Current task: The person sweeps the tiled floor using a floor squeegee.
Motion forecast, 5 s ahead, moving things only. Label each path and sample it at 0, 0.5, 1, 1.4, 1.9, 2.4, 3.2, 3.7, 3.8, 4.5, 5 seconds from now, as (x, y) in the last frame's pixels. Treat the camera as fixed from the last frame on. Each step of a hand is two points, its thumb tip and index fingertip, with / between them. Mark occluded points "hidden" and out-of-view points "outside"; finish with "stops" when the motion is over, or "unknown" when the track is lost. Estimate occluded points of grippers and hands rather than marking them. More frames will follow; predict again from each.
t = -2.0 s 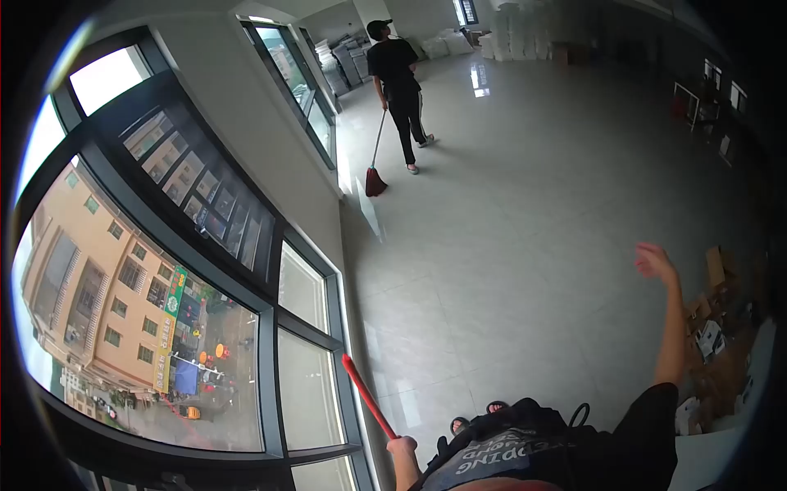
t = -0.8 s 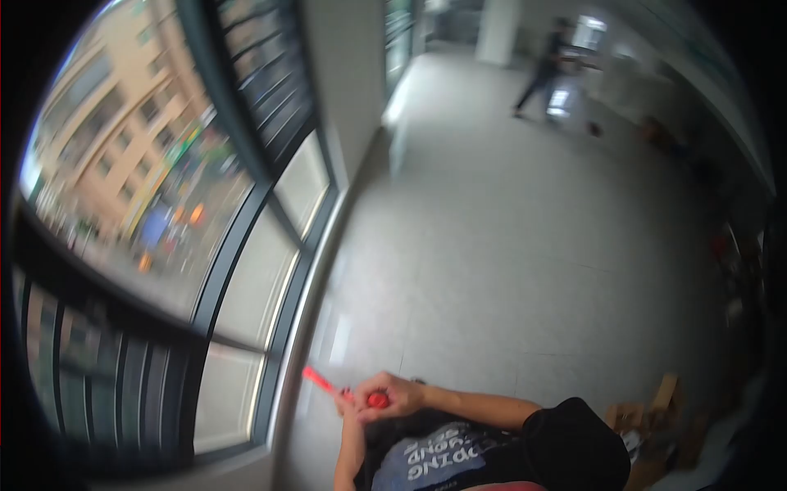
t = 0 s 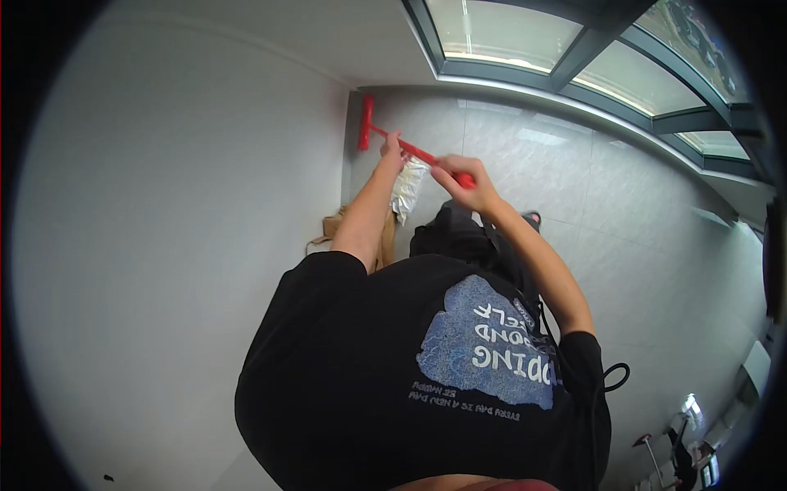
red long-handled broom: (408, 147) (491, 156) (493, 176) (468, 171) (492, 172) (490, 171) (487, 170) (442, 153) (440, 147) (494, 192) (516, 201)
left hand: (399, 132)/(398, 138) (489, 151)/(488, 154) (484, 161)/(484, 163) (553, 385)/(650, 304) (685, 445)/(717, 417) (682, 369)/(702, 385) (482, 163)/(491, 181) (433, 138)/(435, 142) (441, 137)/(441, 140) (489, 168)/(485, 171) (509, 184)/(508, 185)
right hand: (436, 171)/(441, 177) (522, 159)/(520, 176) (522, 196)/(521, 205) (470, 179)/(476, 184) (503, 184)/(506, 191) (562, 201)/(560, 202) (528, 194)/(535, 206) (459, 166)/(475, 179) (454, 154)/(467, 169) (510, 236)/(528, 248) (539, 234)/(540, 243)

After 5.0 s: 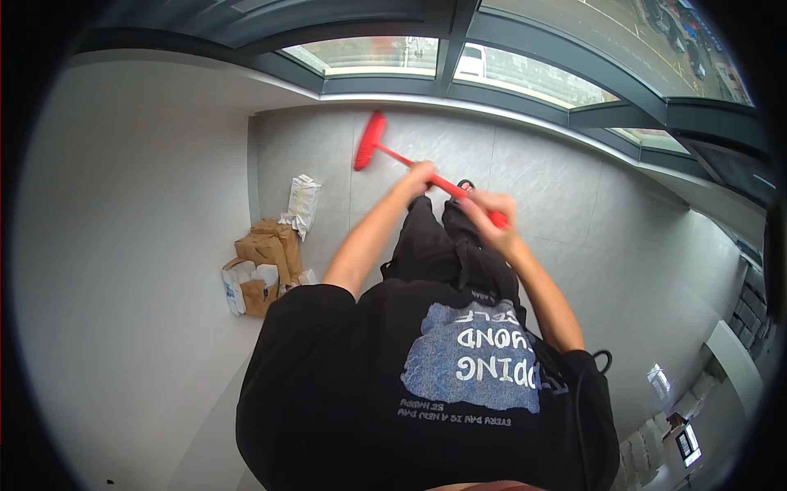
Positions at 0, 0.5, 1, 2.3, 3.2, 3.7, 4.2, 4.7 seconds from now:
red long-handled broom: (438, 182) (398, 191) (456, 194) (550, 219) (540, 177) (642, 250) (627, 248) (659, 258)
left hand: (430, 171)/(429, 172) (398, 174)/(396, 179) (444, 177)/(442, 180) (516, 200)/(517, 204) (503, 160)/(506, 163) (621, 236)/(594, 232) (592, 218)/(591, 221) (635, 240)/(633, 242)
right hand: (466, 203)/(470, 213) (413, 238)/(437, 245) (489, 218)/(498, 229) (602, 245)/(607, 259) (601, 194)/(597, 202) (686, 269)/(682, 279) (668, 267)/(668, 269) (693, 282)/(691, 289)

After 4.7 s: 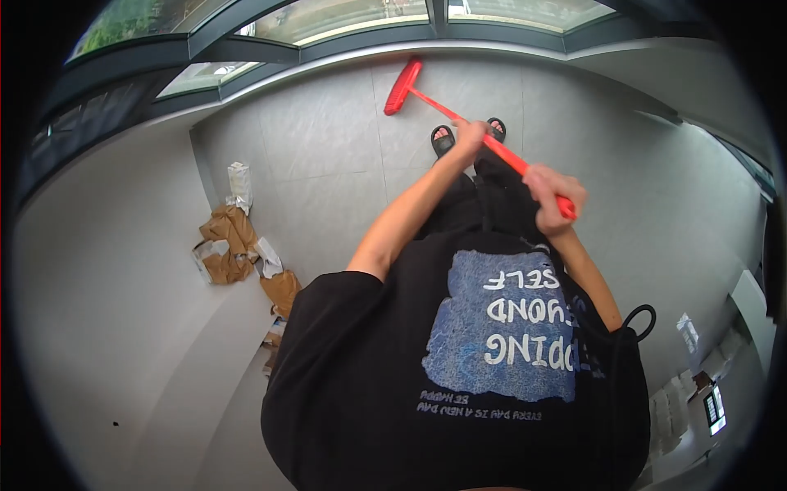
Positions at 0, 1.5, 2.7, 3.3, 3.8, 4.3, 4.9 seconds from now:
red long-handled broom: (491, 142) (559, 123) (665, 166) (668, 157) (716, 208) (679, 155) (716, 211)
left hand: (482, 126)/(481, 129) (521, 96)/(514, 99) (624, 140)/(619, 139) (641, 134)/(636, 135) (696, 187)/(695, 185) (641, 136)/(636, 135) (693, 189)/(694, 191)
right hand: (538, 175)/(536, 190) (624, 160)/(629, 171) (708, 223)/(711, 216) (702, 182)/(701, 188) (739, 240)/(739, 245) (724, 186)/(720, 189) (737, 245)/(739, 247)

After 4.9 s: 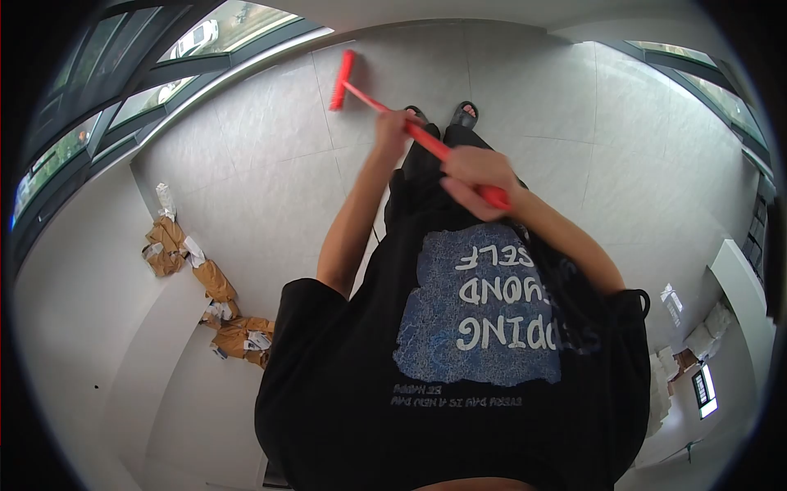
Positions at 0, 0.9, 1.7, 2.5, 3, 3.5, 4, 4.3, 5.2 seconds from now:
red long-handled broom: (416, 131) (433, 142) (546, 118) (514, 82) (637, 135) (588, 108) (641, 126) (657, 140) (688, 151)
left hand: (409, 114)/(414, 116) (426, 113)/(416, 109) (523, 97)/(519, 92) (483, 55)/(477, 58) (616, 117)/(611, 119) (546, 88)/(544, 90) (617, 111)/(614, 115) (625, 121)/(624, 122) (668, 139)/(657, 132)
right hand: (449, 182)/(466, 187) (461, 188)/(476, 201) (606, 159)/(610, 165) (567, 119)/(575, 122) (685, 174)/(684, 182) (646, 150)/(651, 154) (685, 168)/(688, 176) (707, 201)/(715, 210) (722, 186)/(725, 199)

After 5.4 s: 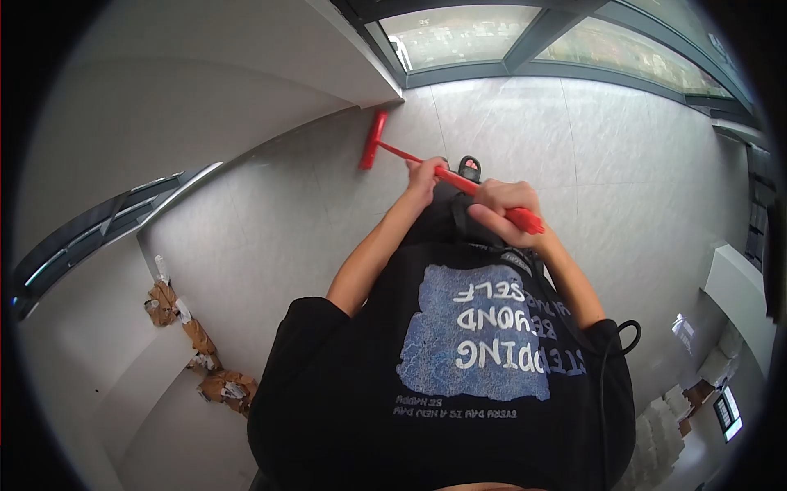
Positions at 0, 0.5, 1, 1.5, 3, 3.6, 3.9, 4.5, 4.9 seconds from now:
red long-handled broom: (444, 173) (359, 156) (487, 144) (605, 144) (581, 143) (511, 136) (558, 130) (611, 147) (590, 128)
left hand: (441, 163)/(437, 162) (364, 147)/(365, 148) (478, 138)/(461, 137) (616, 114)/(596, 102) (728, 171)/(720, 139) (482, 122)/(482, 124) (530, 122)/(532, 123) (571, 134)/(565, 130) (555, 120)/(555, 124)
right hand: (476, 210)/(504, 218) (360, 166)/(378, 169) (536, 156)/(552, 168) (620, 177)/(631, 189) (608, 170)/(622, 180) (563, 153)/(583, 160) (612, 143)/(620, 157) (673, 175)/(681, 183) (647, 141)/(649, 150)

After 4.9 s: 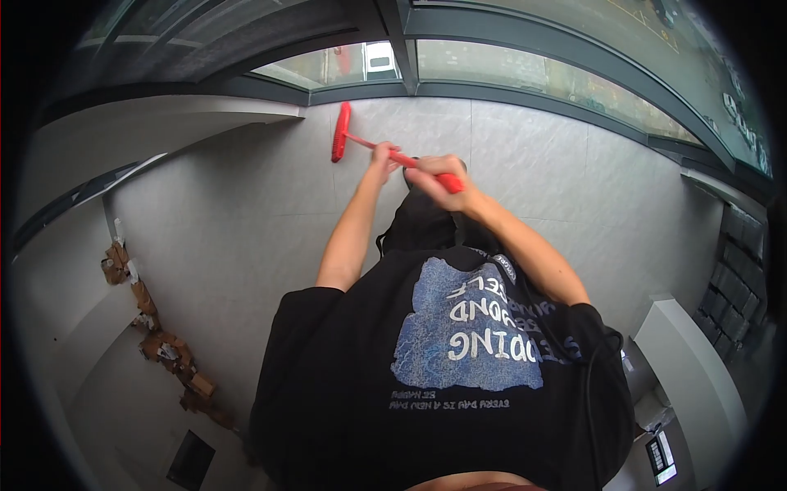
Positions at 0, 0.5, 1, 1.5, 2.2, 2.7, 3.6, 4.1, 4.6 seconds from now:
red long-handled broom: (397, 156) (430, 165) (443, 152) (576, 183) (518, 170) (564, 190) (576, 189) (473, 184) (603, 200)
left hand: (394, 144)/(398, 147) (427, 154)/(428, 157) (428, 142)/(432, 145) (556, 168)/(555, 171) (501, 151)/(506, 156) (543, 170)/(542, 173) (557, 171)/(554, 172) (447, 163)/(446, 165) (581, 184)/(579, 186)
right hand: (414, 174)/(425, 184) (469, 202)/(497, 213) (481, 168)/(493, 180) (628, 219)/(634, 232) (551, 201)/(564, 215) (603, 243)/(622, 253) (618, 230)/(631, 242) (516, 209)/(531, 213) (647, 235)/(652, 244)

